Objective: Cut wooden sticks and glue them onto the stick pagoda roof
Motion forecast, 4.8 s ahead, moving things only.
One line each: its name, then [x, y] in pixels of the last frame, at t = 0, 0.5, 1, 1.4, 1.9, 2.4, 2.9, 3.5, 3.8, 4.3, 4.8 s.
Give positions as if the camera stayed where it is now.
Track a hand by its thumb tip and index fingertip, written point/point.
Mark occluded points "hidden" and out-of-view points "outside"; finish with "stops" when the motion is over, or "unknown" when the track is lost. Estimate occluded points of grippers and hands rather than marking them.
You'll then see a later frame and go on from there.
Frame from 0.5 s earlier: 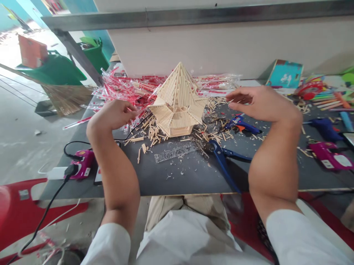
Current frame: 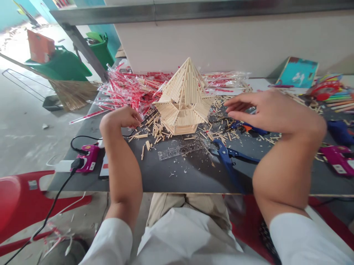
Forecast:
blue pipe cutter: [227, 157] [227, 157] [227, 157] [227, 157] [227, 157] [229, 163] [222, 166] stops
left hand: [141, 125]/[142, 124] [150, 123]/[149, 124] [144, 119]/[144, 118] [144, 117]/[144, 116] [147, 117]/[145, 117] [147, 117]/[141, 117] [144, 120]/[140, 118] [149, 100]/[153, 98] unknown
right hand: [232, 114]/[224, 109] [177, 158]/[176, 157] [152, 154]/[150, 156] [146, 158]/[149, 160] [206, 150]/[205, 138] [222, 164]/[224, 153] [238, 150]/[232, 144] [233, 149]/[230, 148] stops

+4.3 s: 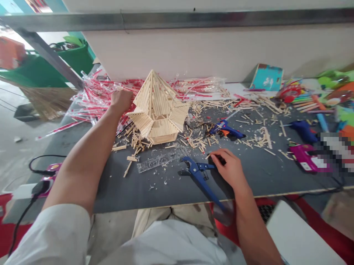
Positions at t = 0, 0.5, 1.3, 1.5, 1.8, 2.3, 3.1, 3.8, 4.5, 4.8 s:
red and clear chopstick wrapper: hidden [79, 42] [159, 190] [162, 190] [163, 182] [163, 184] hidden hidden hidden hidden
wooden chopstick: hidden [74, 38] [164, 185] [169, 182] [174, 176] [239, 183] [208, 194] [152, 178] [145, 181] [145, 181]
wooden chopstick: hidden [79, 40] [166, 183] [171, 179] [176, 175] [239, 185] [207, 191] [246, 111] [112, 115] [76, 77]
left hand: [134, 103]/[132, 101] [96, 55]/[104, 57] [164, 187]/[171, 188] [165, 184]/[172, 184] [162, 185]/[168, 190] [137, 196]/[152, 189] [139, 180]/[147, 170] [143, 192]/[145, 183] [119, 126]/[127, 120] [99, 90]/[113, 97]
right hand: [213, 155]/[211, 155] [213, 155]/[211, 155] [172, 201]/[169, 187] [166, 188]/[163, 189] [165, 185]/[165, 186] [313, 194]/[289, 191] [232, 174]/[221, 174] [242, 102]/[242, 106] [146, 143]/[155, 138] [156, 138]/[166, 138]

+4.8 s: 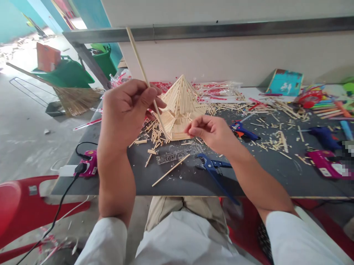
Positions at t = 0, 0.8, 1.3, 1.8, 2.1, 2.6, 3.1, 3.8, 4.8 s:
wooden chopstick: [147, 82] [182, 134] [182, 139] [182, 140] [181, 142] hidden hidden hidden hidden
left hand: [160, 92]/[164, 97] [184, 128]/[185, 131] [184, 128]/[185, 132] [184, 127]/[186, 130] [182, 125]/[185, 130] [182, 121]/[182, 129] [184, 118]/[185, 127] [181, 117]/[184, 126] [181, 116]/[182, 125]
right hand: [188, 131]/[195, 132] [237, 65]/[222, 100] [210, 80]/[205, 102] [187, 104]/[193, 92] [187, 104]/[194, 86] [186, 105]/[194, 85] [185, 103]/[193, 89] stops

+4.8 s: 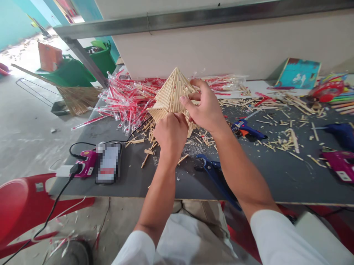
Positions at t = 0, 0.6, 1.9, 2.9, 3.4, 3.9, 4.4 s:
left hand: [175, 113]/[177, 123] [176, 113]/[177, 123] [183, 149]/[178, 150] stops
right hand: [181, 98]/[188, 82] [181, 97]/[188, 81] [186, 148]/[187, 147] stops

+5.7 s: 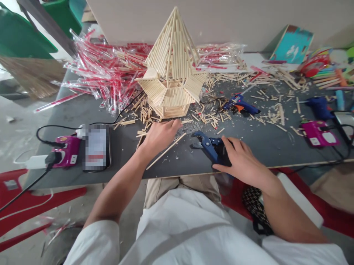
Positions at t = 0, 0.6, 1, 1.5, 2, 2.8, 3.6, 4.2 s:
blue pipe cutter: [213, 149] [201, 138] [197, 137] [193, 136] [192, 136] [192, 136] [195, 138] [201, 146]
wooden chopstick: [183, 123] [179, 120] [179, 122] [179, 125] [179, 125] [148, 142] [145, 147] [145, 140]
right hand: [216, 162]/[223, 138] [205, 146]/[201, 149] [200, 145]/[194, 145] [196, 145]/[191, 143] [196, 145]/[192, 145] [194, 146]/[195, 152] [199, 148]/[202, 155] [198, 155]/[213, 138]

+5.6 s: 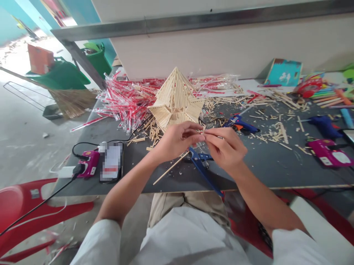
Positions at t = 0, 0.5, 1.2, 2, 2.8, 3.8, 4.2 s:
blue glue gun with orange trigger: [241, 124] [241, 124] [241, 124] [241, 124] [240, 124] [231, 82] [208, 96]
short wooden stick piece: [202, 132] [202, 120] [183, 124] [173, 106] [174, 105] [163, 98] [164, 99]
left hand: [205, 138]/[203, 129] [202, 132]/[204, 119] [184, 131]/[185, 120] [175, 112]/[174, 101] [175, 110]/[174, 99] [162, 104]/[161, 93] [165, 105]/[164, 94]
right hand: [206, 141]/[200, 140] [203, 129]/[200, 128] [188, 130]/[183, 129] [247, 99]/[248, 96] [237, 127]/[246, 119] [218, 101]/[225, 93] [201, 109]/[207, 108]

